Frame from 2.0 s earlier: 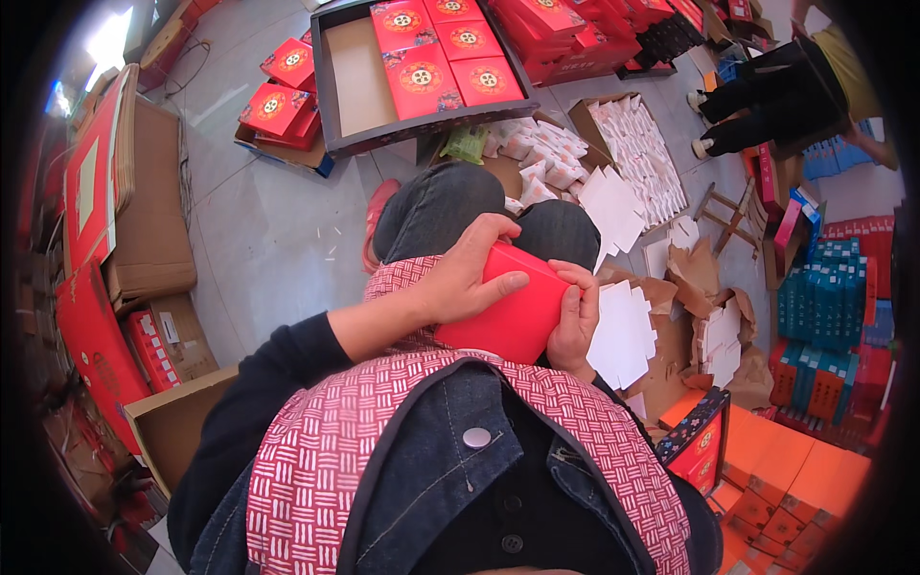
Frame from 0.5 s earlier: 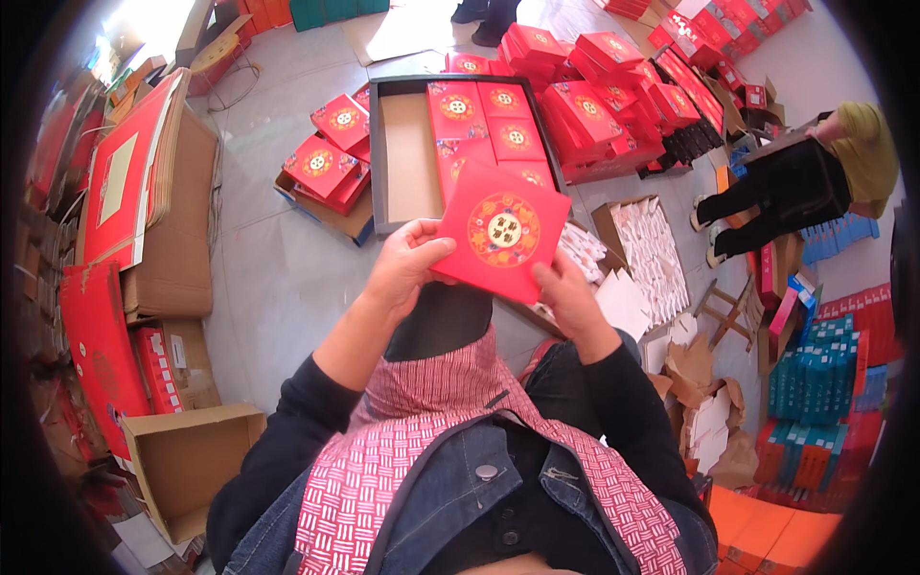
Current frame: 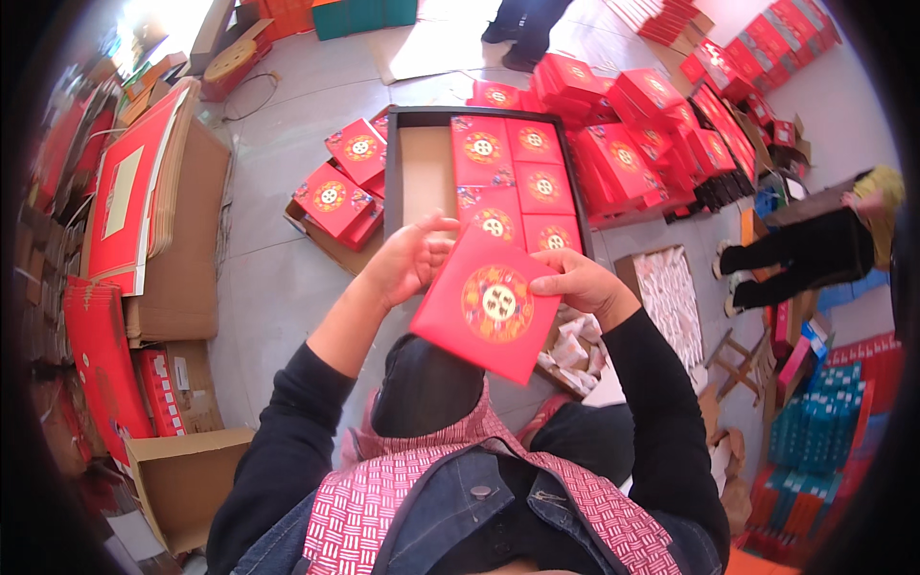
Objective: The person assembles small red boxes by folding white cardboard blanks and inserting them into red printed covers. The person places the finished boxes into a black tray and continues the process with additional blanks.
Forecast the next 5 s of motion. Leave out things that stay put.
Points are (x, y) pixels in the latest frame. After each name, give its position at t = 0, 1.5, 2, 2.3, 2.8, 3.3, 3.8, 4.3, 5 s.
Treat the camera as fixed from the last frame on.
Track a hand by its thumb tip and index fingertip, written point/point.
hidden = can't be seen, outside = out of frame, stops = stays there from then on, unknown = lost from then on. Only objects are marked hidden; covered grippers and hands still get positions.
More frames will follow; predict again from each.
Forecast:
small red box with gold emblem: (489, 302) (425, 151) (424, 150) (418, 145) (419, 140) (421, 139) (419, 147) (424, 144) (426, 133)
left hand: (436, 219)/(453, 227) (412, 190)/(419, 143) (439, 176)/(457, 153) (446, 179)/(453, 162) (438, 179)/(453, 160) (437, 177)/(446, 160) (443, 179)/(448, 149) (424, 180)/(437, 130) (411, 206)/(419, 169)
right hand: (529, 282)/(508, 271) (451, 154)/(458, 151) (466, 168)/(466, 149) (458, 170)/(454, 147) (448, 121)/(436, 112) (451, 131)/(432, 105) (487, 126)/(487, 102) (559, 293)/(570, 275) (592, 321)/(592, 312)

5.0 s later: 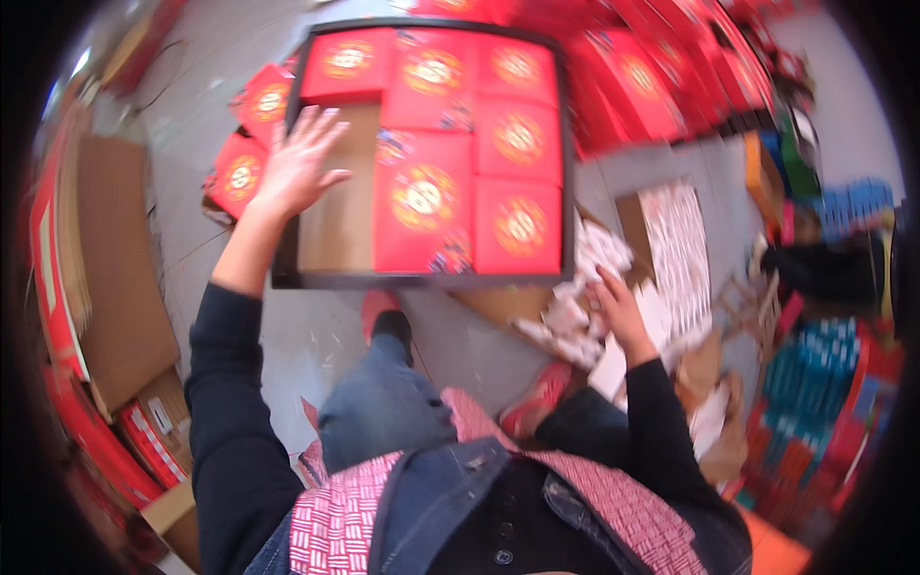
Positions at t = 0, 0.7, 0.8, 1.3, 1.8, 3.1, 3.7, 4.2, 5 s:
small red box with gold emblem: (637, 331) (647, 336) (645, 334) (833, 339) outside (654, 541) (615, 555) (612, 548) (613, 565)
left hand: (341, 169)/(343, 116) (357, 418)/(360, 395) (364, 420)/(366, 399) (555, 404)/(554, 351) (579, 550)/outside (580, 557)/(593, 561) (596, 505)/(602, 488) (592, 508)/(602, 477) (585, 521)/(603, 491)
right hand: (598, 286)/(597, 270) (600, 328)/(632, 330) (603, 322)/(615, 321) (761, 362)/(767, 343) (668, 535)/(689, 523) (720, 420)/(680, 423) (661, 468)/(632, 476) (639, 491)/(614, 471) (627, 512)/(617, 482)

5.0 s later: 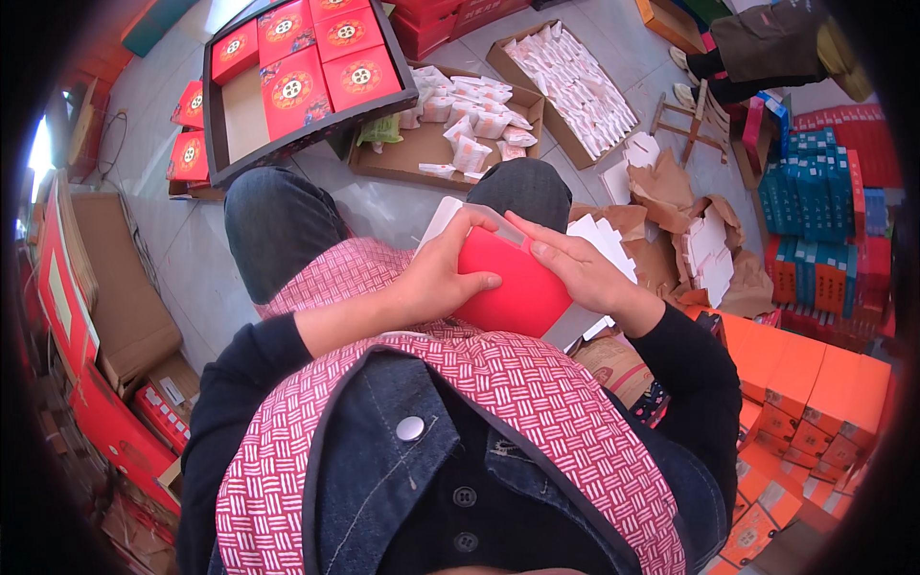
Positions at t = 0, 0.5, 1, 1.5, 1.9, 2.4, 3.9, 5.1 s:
small red box with gold emblem: (510, 283) (505, 281) (505, 280) (503, 279) (503, 281) (501, 285) (534, 274) (534, 273)
left hand: (496, 278)/(491, 227) (501, 266)/(498, 252) (503, 247)/(510, 245) (503, 246)/(511, 244) (500, 249)/(508, 246) (499, 255)/(506, 250) (521, 214)/(533, 203) (511, 222)/(517, 209)
right hand: (536, 247)/(511, 220) (538, 252)/(517, 220) (550, 275)/(524, 239) (552, 282)/(530, 242) (551, 289)/(526, 247) (543, 298)/(520, 256) (595, 193)/(587, 194) (606, 242)/(597, 221)

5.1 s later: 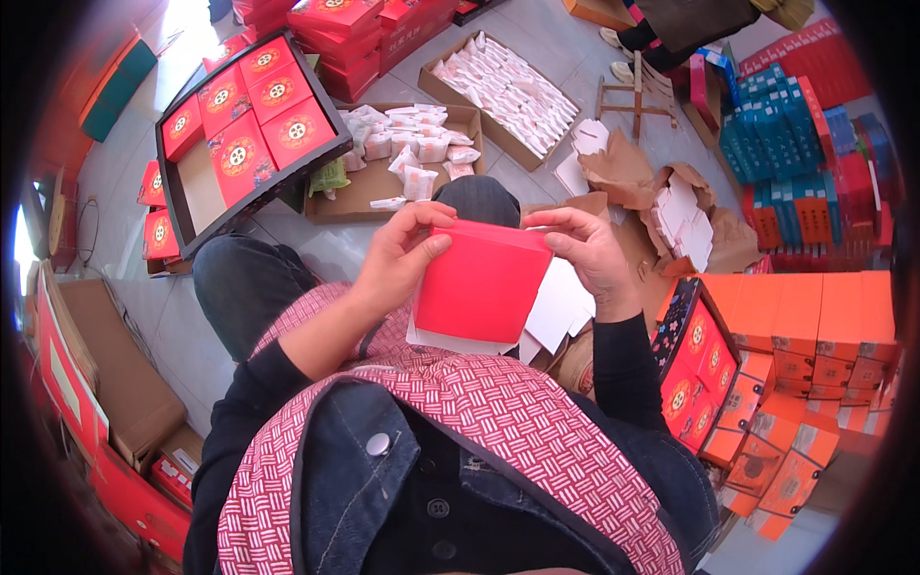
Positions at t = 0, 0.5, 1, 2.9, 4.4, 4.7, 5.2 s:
small red box with gold emblem: (480, 283) (466, 290) (428, 276) (342, 43) (392, 307) stops
left hand: (445, 240)/(449, 226) (432, 236)/(431, 231) (411, 245)/(397, 218) (266, 84)/(245, 62) (356, 271)/(363, 245) (356, 271)/(352, 238) (356, 278)/(355, 242)
right hand: (547, 236)/(535, 218) (517, 260)/(517, 246) (464, 224)/(453, 190) outside (397, 264)/(368, 240) (410, 255)/(374, 237) (408, 257)/(381, 245)

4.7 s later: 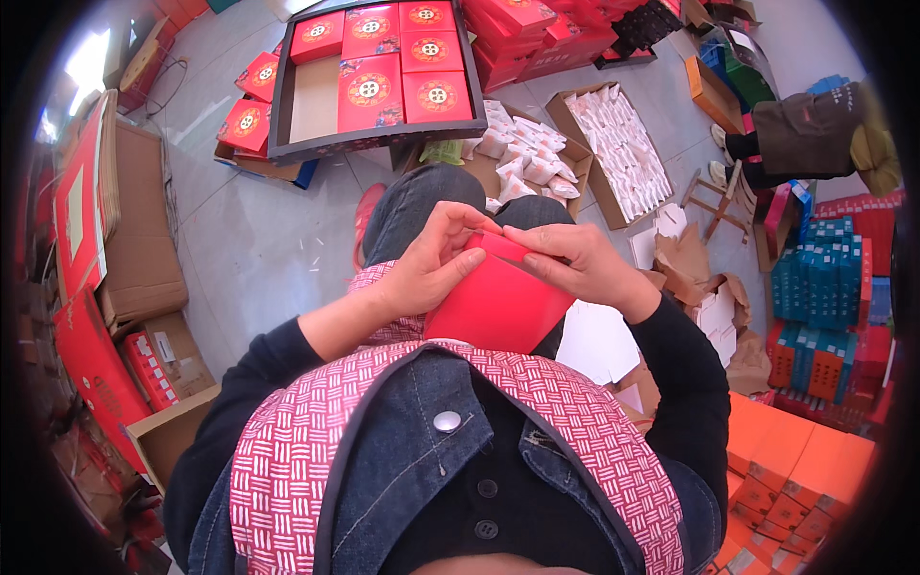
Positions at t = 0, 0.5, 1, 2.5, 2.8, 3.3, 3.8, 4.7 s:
small red box with gold emblem: (499, 298) (494, 299) (498, 303) (384, 77) (345, 75) (320, 103) (300, 87) (310, 82)
left hand: (478, 252)/(487, 221) (475, 259)/(489, 227) (476, 255)/(486, 242) (319, 105)/(327, 104) (303, 105)/(308, 102) (300, 80)/(306, 77) (289, 100)/(279, 102) (301, 91)/(285, 88)
right hand: (532, 261)/(508, 230) (529, 262)/(510, 241) (568, 267)/(565, 255) (402, 124)/(401, 128) (363, 106)/(364, 110) (350, 83)/(353, 66) (324, 94)/(323, 102) (305, 104)/(285, 60)

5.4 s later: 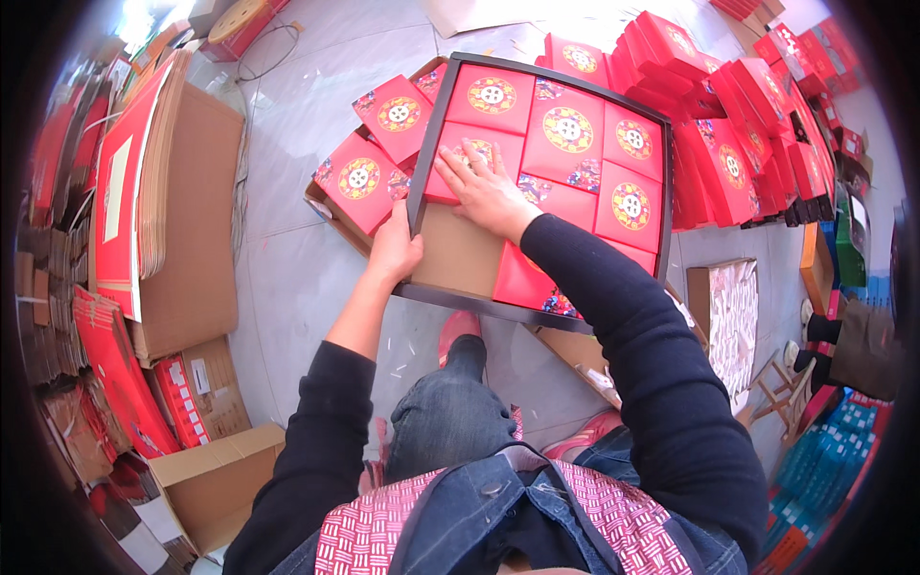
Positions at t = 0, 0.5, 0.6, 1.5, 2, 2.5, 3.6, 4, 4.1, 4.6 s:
small red box with gold emblem: (471, 167) (487, 177) stops
stack of white cardboard blanks: (724, 409) (724, 409) (724, 409) (724, 409) (724, 409) (724, 409) (724, 409) (712, 408) (713, 409) (728, 431)
left hand: (419, 232)/(404, 194) (435, 244)/(411, 198) (452, 302)/(444, 258) (473, 376)/(479, 372) (500, 370)/(490, 359) (541, 351)/(525, 341) (469, 320)/(450, 324) (455, 327)/(430, 330) (464, 323)/(438, 327) (476, 339)/(457, 341)
right hand: (458, 209)/(440, 158) (678, 311)/(684, 300) (690, 360)/(695, 360) (647, 398)/(647, 398) (620, 491)/(624, 507) (578, 518)/(578, 526) (686, 418)/(681, 428) (680, 413)/(677, 430) (683, 411)/(674, 426) (714, 445)/(712, 441)

